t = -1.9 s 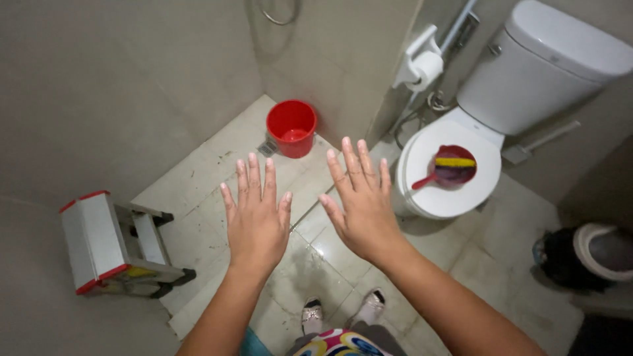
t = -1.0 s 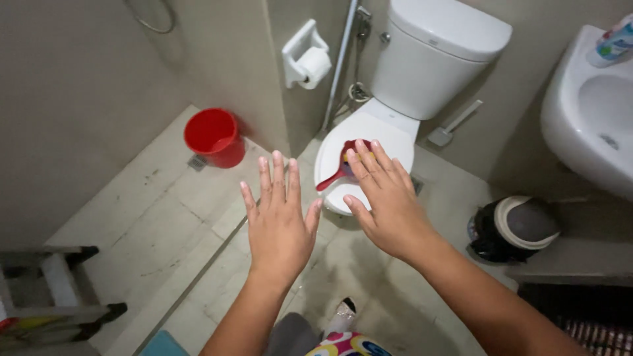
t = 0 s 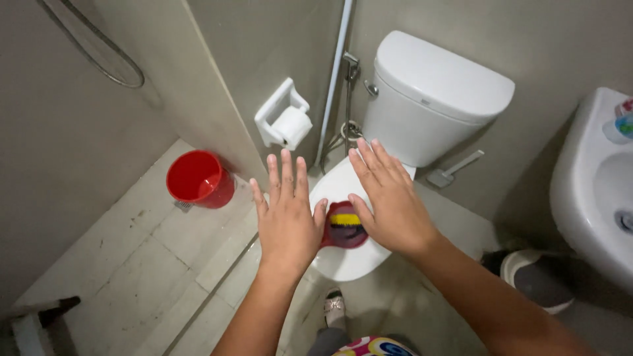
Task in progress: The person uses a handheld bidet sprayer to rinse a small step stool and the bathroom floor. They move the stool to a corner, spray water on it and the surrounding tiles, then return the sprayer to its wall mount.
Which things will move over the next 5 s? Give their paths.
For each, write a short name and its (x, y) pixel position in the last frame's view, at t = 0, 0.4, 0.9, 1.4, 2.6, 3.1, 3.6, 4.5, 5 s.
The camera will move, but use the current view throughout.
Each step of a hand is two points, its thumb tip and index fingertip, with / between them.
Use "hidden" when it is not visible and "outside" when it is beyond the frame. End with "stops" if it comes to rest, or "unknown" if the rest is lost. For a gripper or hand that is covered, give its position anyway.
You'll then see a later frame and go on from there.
chrome handheld bidet sprayer: (351, 68) (351, 68) (351, 68) (351, 68) (351, 68) (339, 55) (350, 47) (282, 173) (196, 225)
left hand: (324, 202)/(298, 159) (323, 143)/(300, 97) (330, 93)/(309, 53) (338, 68)/(321, 31) (328, 87)/(315, 56) (326, 89)/(315, 59) (331, 95)/(317, 64) (289, 163)/(278, 143) (210, 215)/(200, 210)
right hand: (353, 197)/(354, 151) (341, 134)/(343, 89) (348, 85)/(350, 46) (348, 67)/(348, 35) (343, 62)/(349, 31) (341, 54)/(346, 39) (352, 40)/(355, 38) (275, 167)/(271, 150) (218, 227)/(187, 193)

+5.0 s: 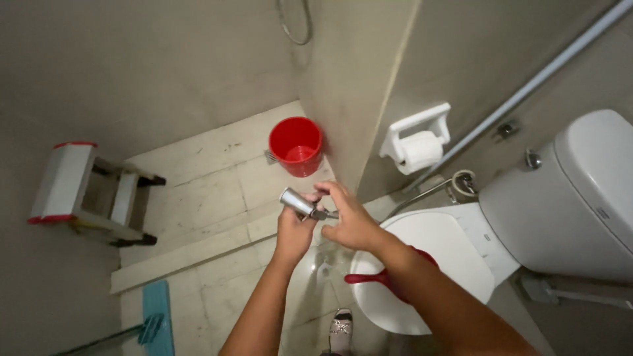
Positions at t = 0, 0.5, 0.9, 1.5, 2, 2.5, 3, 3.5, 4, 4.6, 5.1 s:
chrome handheld bidet sprayer: (301, 205) (295, 192) (291, 201) (282, 334) stops
left hand: (320, 209)/(315, 199) (319, 206)/(303, 185) (308, 225)/(300, 209) (228, 233)/(232, 215) (245, 286)/(233, 266) (232, 306)/(204, 287) outside outside outside outside outside
right hand: (325, 228)/(318, 185) (302, 218)/(299, 195) (296, 235)/(293, 206) (238, 220)/(233, 211) (280, 249)/(280, 240) (246, 307)/(239, 298) outside outside outside outside outside

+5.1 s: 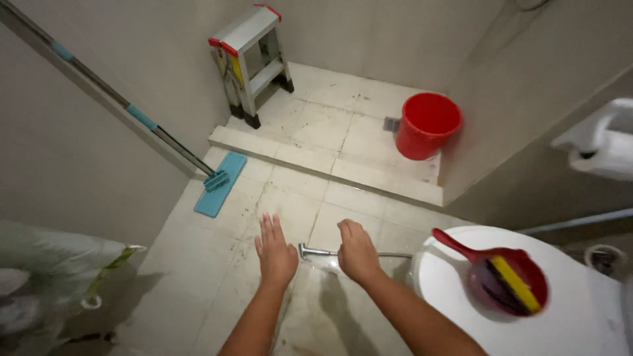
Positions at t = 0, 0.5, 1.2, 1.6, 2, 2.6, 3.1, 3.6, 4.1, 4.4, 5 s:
chrome handheld bidet sprayer: (315, 251) (315, 251) (315, 251) (304, 252) (301, 243) (323, 162) (403, 111) (433, 120) (432, 111) (427, 111) (418, 82)
left hand: (289, 244)/(272, 214) (279, 247)/(263, 223) (286, 243)/(275, 217) (286, 239)/(275, 213) (288, 239)/(278, 213) (314, 187)/(297, 156) (340, 147)/(330, 113) (384, 134)/(374, 112) (395, 119)/(390, 94) (380, 105)/(374, 77) (355, 100)/(350, 73)
right hand: (344, 246)/(338, 225) (326, 256)/(321, 238) (302, 259)/(301, 247) (298, 261)/(291, 251) (297, 253)/(293, 243) (310, 160)/(314, 148) (385, 93)/(391, 85) (426, 104)/(434, 102) (432, 83)/(440, 84) (428, 74)/(434, 83) (432, 32)/(420, 55)

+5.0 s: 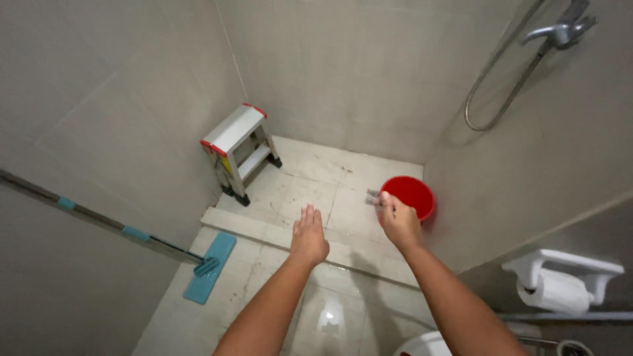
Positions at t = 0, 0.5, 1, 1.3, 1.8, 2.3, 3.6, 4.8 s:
chrome handheld bidet sprayer: (385, 205) (396, 209) (413, 215) (415, 213) (392, 209) (384, 207) (370, 208) (362, 236)
left hand: (319, 239)/(315, 209) (327, 240)/(323, 211) (349, 241)/(348, 211) (349, 242)/(348, 211) (337, 242)/(335, 210) (332, 242)/(330, 211) (316, 251)/(313, 217) (301, 265)/(303, 230)
right hand: (384, 195)/(377, 206) (400, 199)/(390, 211) (420, 207)/(412, 216) (420, 202)/(410, 211) (401, 197)/(386, 205) (389, 197)/(376, 202) (376, 197)/(364, 203) (366, 224)/(355, 230)

